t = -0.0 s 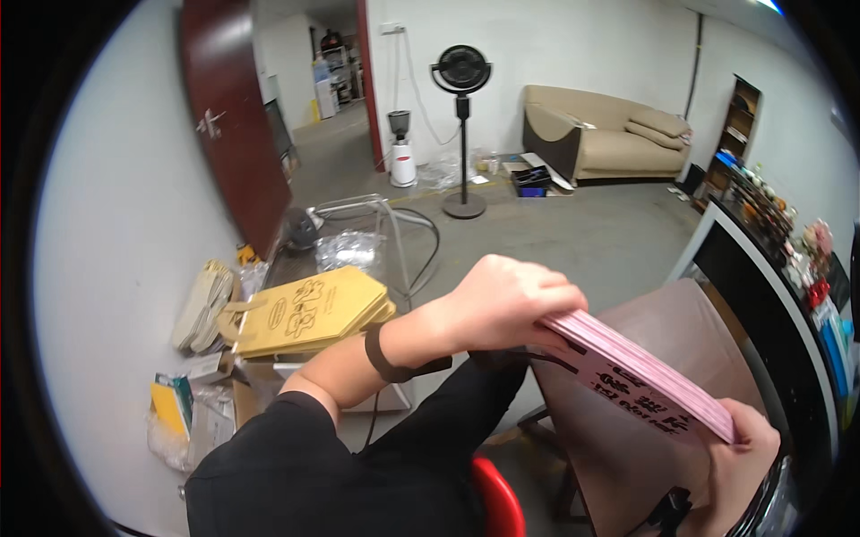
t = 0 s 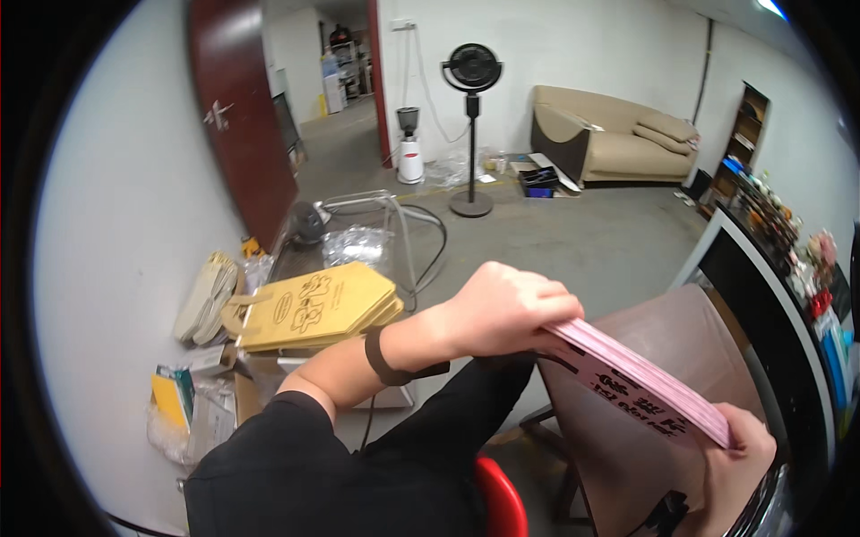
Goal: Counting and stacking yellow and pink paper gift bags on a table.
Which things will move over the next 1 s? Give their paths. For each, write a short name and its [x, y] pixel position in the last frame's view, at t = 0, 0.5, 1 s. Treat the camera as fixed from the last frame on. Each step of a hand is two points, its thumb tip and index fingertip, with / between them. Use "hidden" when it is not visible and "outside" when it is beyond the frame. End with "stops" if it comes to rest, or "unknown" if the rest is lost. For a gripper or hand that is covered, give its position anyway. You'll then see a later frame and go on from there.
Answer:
stack of pink gift bags: [632, 385] [463, 277] [316, 276]
left hand: [556, 341]/[571, 302] [349, 276]/[347, 237] [246, 257]/[249, 242]
right hand: [701, 432]/[716, 414] [621, 334]/[637, 309] [364, 254]/[380, 245]

